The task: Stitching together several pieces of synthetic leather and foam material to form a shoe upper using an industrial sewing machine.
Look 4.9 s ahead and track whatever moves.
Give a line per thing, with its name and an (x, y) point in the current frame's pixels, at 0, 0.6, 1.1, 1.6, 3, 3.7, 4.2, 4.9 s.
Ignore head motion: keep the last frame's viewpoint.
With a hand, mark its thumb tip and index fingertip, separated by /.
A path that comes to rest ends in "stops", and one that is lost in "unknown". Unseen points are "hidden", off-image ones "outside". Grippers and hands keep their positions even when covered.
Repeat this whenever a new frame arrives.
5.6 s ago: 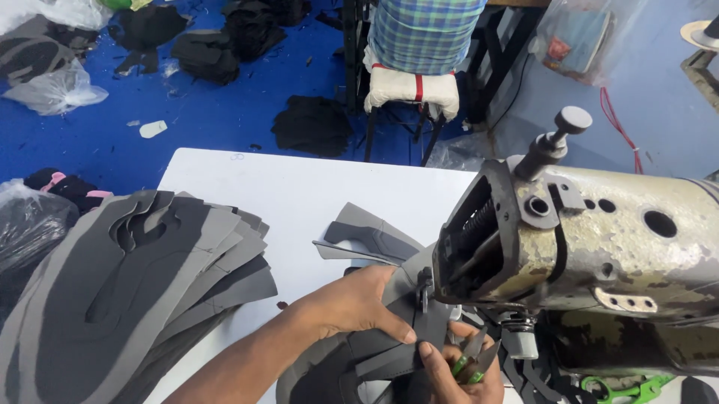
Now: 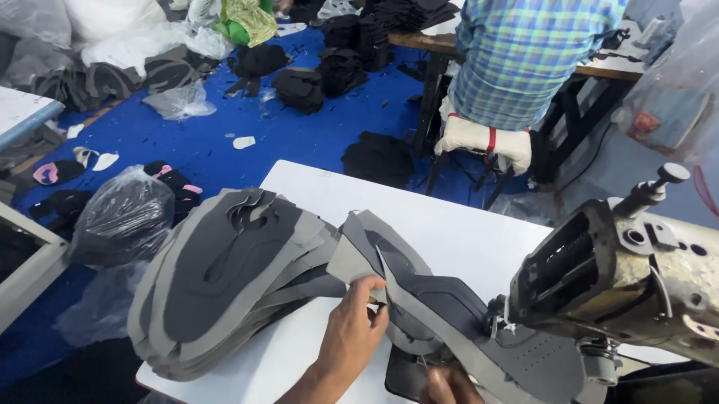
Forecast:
grey and black shoe upper: (466, 325) (466, 325) (466, 325) (462, 342) (448, 340) (479, 332) (482, 335) (482, 317)
grey and black shoe upper: (376, 260) (360, 261) (423, 228) (409, 231) stops
small green-handled thread snips: (433, 368) (402, 349) hidden hidden (509, 403) outside outside hidden
left hand: (387, 311)/(377, 285) (376, 317)/(370, 292) (379, 261)/(393, 225) (465, 325)/(451, 295) (458, 310)/(456, 297) (461, 368)/(462, 340) outside/(454, 359) (480, 351)/(472, 310)
right hand: (435, 375)/(434, 375) (399, 320)/(391, 337) unknown

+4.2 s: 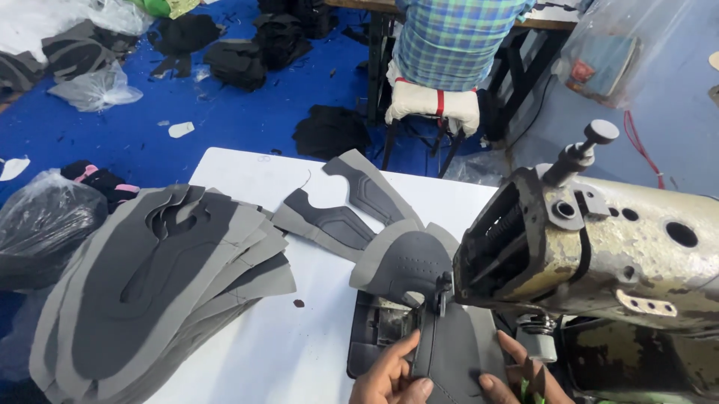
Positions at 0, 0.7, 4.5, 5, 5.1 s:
grey and black shoe upper: (438, 309) (436, 292) (402, 269) stops
grey and black shoe upper: (137, 278) (137, 278) (157, 280) (140, 283) (116, 284)
left hand: (425, 383)/(412, 338) (430, 330)/(421, 289) (140, 283)/(80, 278) (112, 281)/(63, 277) (100, 277)/(66, 266)
right hand: (486, 372)/(502, 346) (492, 338)/(507, 333) unknown

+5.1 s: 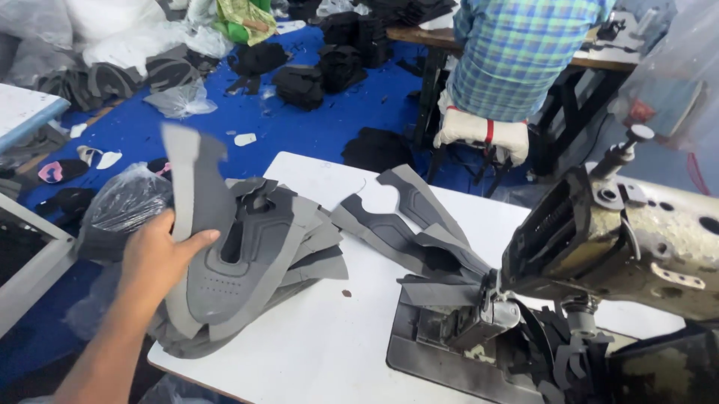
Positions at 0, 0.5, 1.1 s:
grey and black shoe upper: (219, 247) (491, 401) (518, 398)
left hand: (216, 236)/(192, 225) outside outside

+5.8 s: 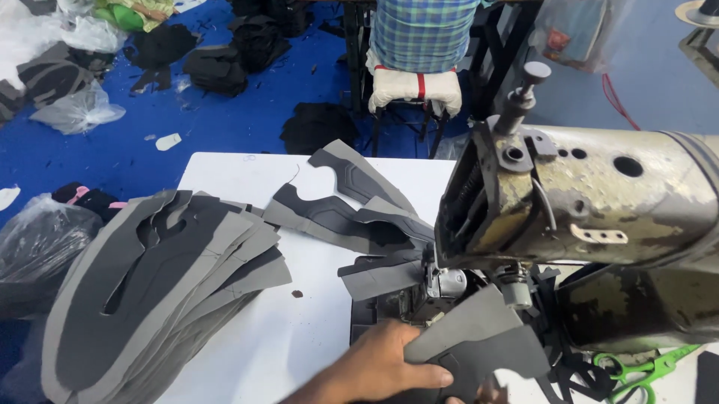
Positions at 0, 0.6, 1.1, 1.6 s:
grey and black shoe upper: (481, 350) (407, 321) (388, 313) (375, 324)
left hand: (442, 373)/(440, 344) (414, 320)/(423, 304) (407, 299)/(418, 293) (410, 297)/(417, 279)

